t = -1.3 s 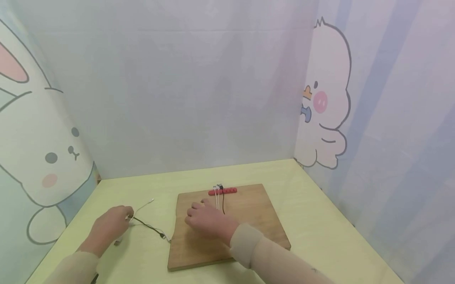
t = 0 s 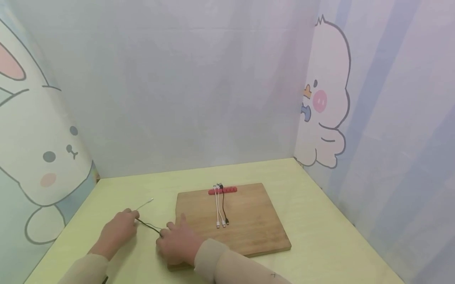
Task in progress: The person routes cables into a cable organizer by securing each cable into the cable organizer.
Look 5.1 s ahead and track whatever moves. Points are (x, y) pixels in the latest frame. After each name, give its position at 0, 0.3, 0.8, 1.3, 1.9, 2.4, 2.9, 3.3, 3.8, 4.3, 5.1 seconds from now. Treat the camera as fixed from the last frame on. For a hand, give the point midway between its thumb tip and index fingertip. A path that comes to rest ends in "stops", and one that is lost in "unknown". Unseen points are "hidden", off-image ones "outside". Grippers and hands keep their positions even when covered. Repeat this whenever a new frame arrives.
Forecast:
white USB cable: (141, 206) (141, 206) (141, 206) (141, 207) (141, 209) (140, 209) (146, 209) (161, 205) (186, 196) (216, 195) (229, 198)
left hand: (131, 225) (120, 233) (117, 232) (121, 224) (126, 200) (129, 195) (139, 193) (155, 189) (181, 178) (213, 177) (225, 182)
right hand: (157, 256) (157, 258) (157, 258) (154, 249) (150, 243) (155, 250) (157, 249) (166, 240) (188, 230) (215, 227) (230, 226)

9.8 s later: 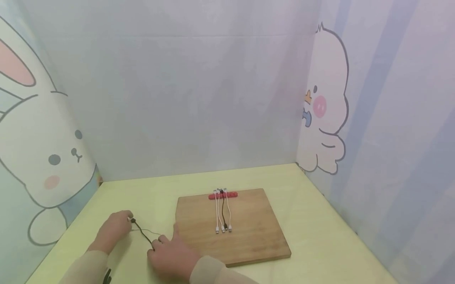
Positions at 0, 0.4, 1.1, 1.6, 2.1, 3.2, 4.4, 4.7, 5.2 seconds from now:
black USB cable: (143, 234) (146, 230) (147, 237) (145, 239) (146, 238) (148, 237) (195, 218) (209, 212) (229, 204)
left hand: (126, 224) (132, 224) (138, 226) (139, 228) (139, 227) (138, 227) (185, 202) (203, 196) (222, 187)
right hand: (152, 266) (151, 269) outside outside outside (151, 267) (197, 245) (212, 238) (232, 228)

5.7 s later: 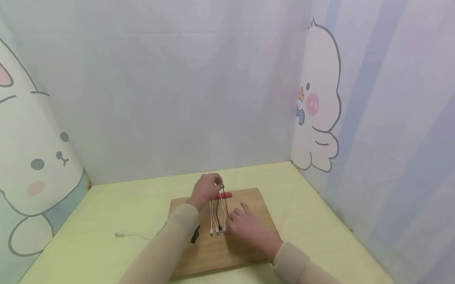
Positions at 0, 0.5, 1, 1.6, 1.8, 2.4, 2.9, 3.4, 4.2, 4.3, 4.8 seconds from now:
black USB cable: (226, 203) (227, 202) (227, 202) (227, 202) (227, 202) (225, 203) (225, 204) (224, 213) stops
left hand: (222, 187) (223, 189) (222, 190) (220, 191) (221, 191) (220, 192) (214, 192) (205, 194) (164, 205) (156, 207) (120, 221)
right hand: (231, 227) (231, 229) (231, 231) (231, 233) (231, 234) (229, 235) (226, 233) (219, 230) (190, 239) (184, 241) (161, 261)

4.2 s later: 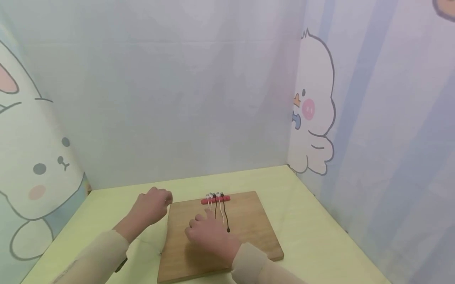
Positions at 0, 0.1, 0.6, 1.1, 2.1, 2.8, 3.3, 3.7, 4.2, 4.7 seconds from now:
white USB cable: (146, 242) (146, 242) (146, 242) (146, 242) (129, 253) (130, 255) (131, 257) (133, 255) (136, 256) (149, 244)
left hand: (165, 207) (158, 209) (122, 224) (116, 242) (117, 241) (119, 246) (120, 246) (123, 244) (129, 240) (144, 226)
right hand: (191, 240) (185, 242) (162, 262) (146, 273) outside outside outside outside outside outside

